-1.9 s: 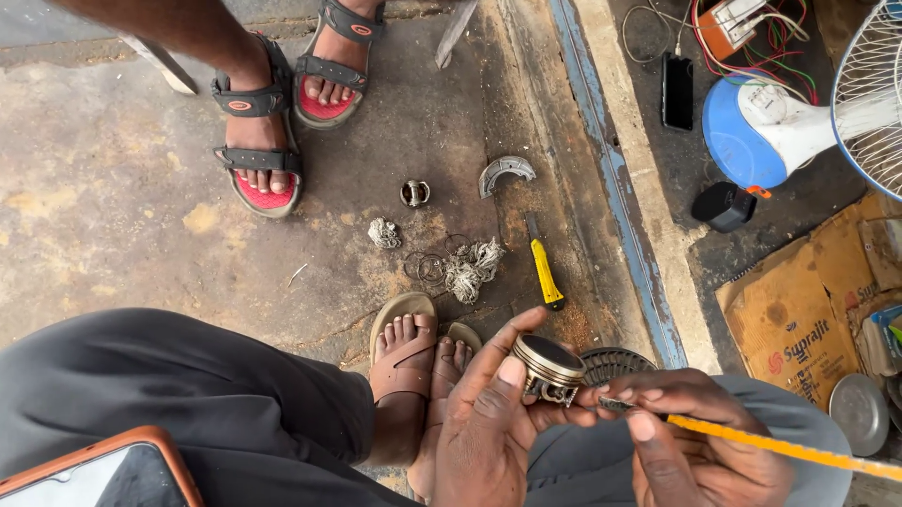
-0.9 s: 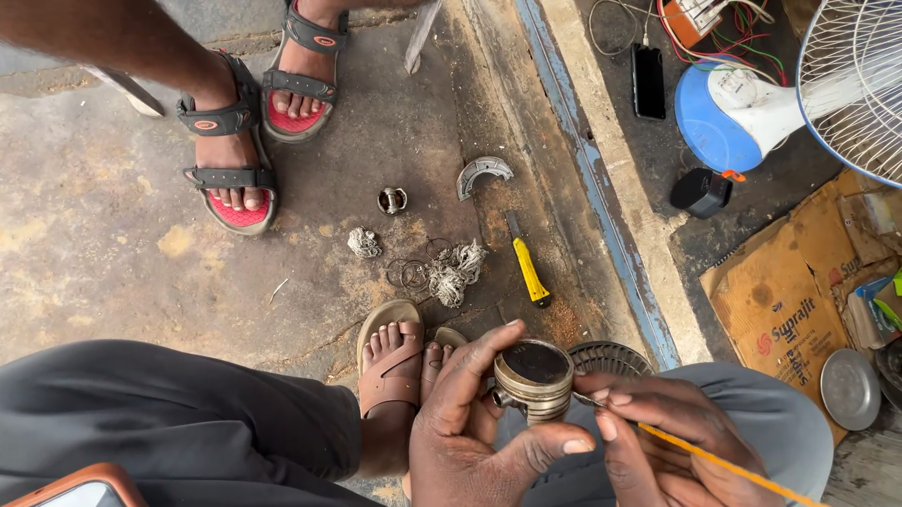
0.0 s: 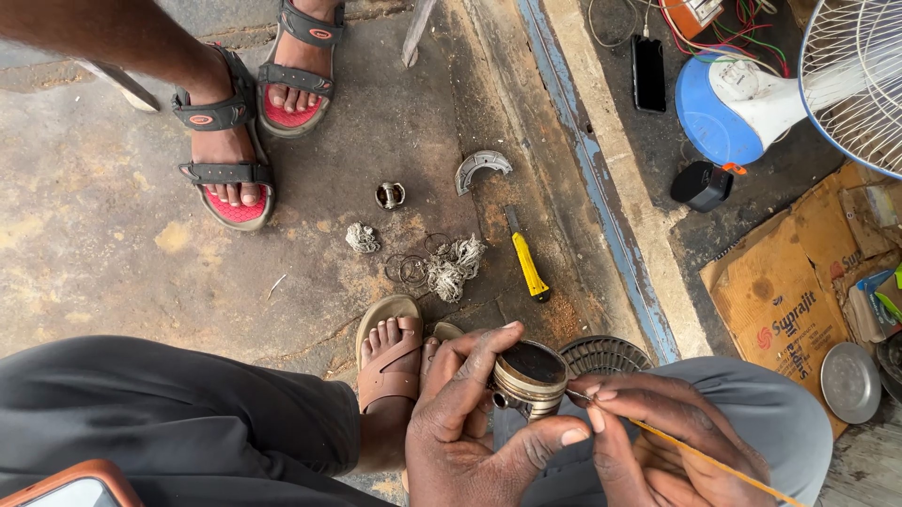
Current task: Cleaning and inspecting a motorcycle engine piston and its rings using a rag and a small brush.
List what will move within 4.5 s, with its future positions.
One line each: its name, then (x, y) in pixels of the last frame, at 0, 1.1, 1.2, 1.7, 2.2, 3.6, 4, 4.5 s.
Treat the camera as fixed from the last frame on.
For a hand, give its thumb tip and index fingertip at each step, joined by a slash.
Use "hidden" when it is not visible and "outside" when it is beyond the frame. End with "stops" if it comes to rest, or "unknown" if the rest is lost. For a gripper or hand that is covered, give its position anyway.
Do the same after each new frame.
metal piston with dark crown: (528, 379) (528, 376) (530, 376) (519, 377) (520, 380) (481, 383) (478, 371) (500, 378)
orange hacksaw blade: (684, 448) (667, 450) (669, 451) (600, 463) (646, 452) hidden hidden hidden
left hand: (574, 430)/(520, 328) (553, 416)/(512, 321) (552, 416)/(513, 322) (536, 403)/(511, 332) (538, 404)/(510, 332) (432, 355)/(480, 359) (427, 359)/(476, 362) (442, 363)/(490, 334)
right hand: (606, 414)/(610, 389) (596, 413)/(602, 393) (596, 414)/(604, 394) (558, 414)/(570, 401) (568, 394)/(594, 395) (583, 397)/(591, 390) (561, 407)/(556, 368) (550, 394)/(556, 376)

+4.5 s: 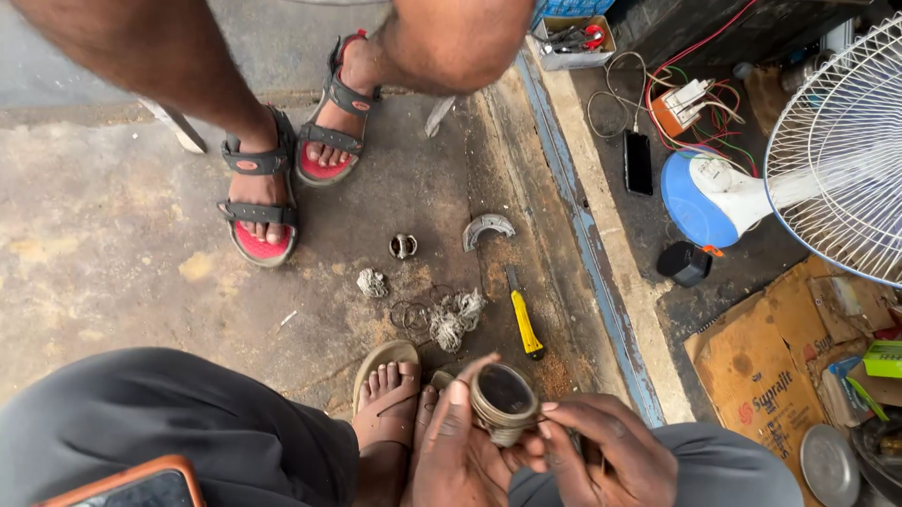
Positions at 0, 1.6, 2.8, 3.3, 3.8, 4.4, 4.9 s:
metal piston with dark crown: (502, 401) (540, 419) hidden hidden (561, 466) (529, 464) hidden
orange hacksaw blade: hidden (575, 362) (387, 305) (425, 295) (455, 288) (554, 274) (601, 376)
larger wad of off-white cotton rag: (454, 320) (454, 320) (454, 320) (454, 320) (442, 308) (522, 328) (527, 399)
left hand: (449, 383)/(494, 361) (563, 457)/(516, 377) unknown
right hand: (547, 418)/(554, 400) (567, 382)/(593, 323) (397, 338)/(406, 331) (399, 324)/(399, 325) (461, 315)/(465, 310) (535, 311)/(530, 300) (558, 418)/(571, 406)

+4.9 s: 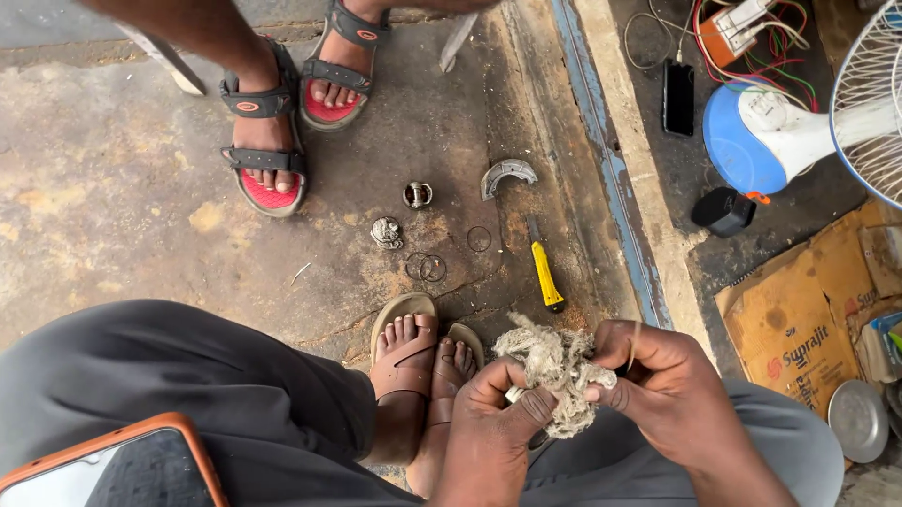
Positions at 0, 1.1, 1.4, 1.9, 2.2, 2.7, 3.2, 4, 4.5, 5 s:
metal piston with dark crown: hidden (552, 380) (520, 392) (514, 388) (510, 383) (518, 390) (520, 391) (523, 390) (514, 388) (512, 385)
orange hacksaw blade: (633, 348) (677, 282) (685, 326) (672, 318) (658, 331) (624, 338) (627, 342) (629, 332) (617, 340) (621, 332)
larger wad of off-white cotton rag: (554, 372) (497, 233) stops
left hand: (552, 392)/(543, 381) (510, 344)/(551, 337) (484, 332)/(532, 355) (493, 338)/(520, 350) (481, 334)/(514, 345) (488, 334)/(522, 349) (493, 336)/(527, 352) (488, 334)/(523, 351) (481, 332)/(518, 350) (477, 331)/(514, 346)
right hand: (584, 390)/(599, 378) (649, 295)/(632, 295) (621, 350)/(619, 332) (589, 348)/(614, 318) (568, 356)/(571, 335) (568, 360)/(574, 347) (562, 367)/(564, 356) (566, 357)/(568, 342) (559, 361)/(565, 345) (548, 366)/(547, 351)

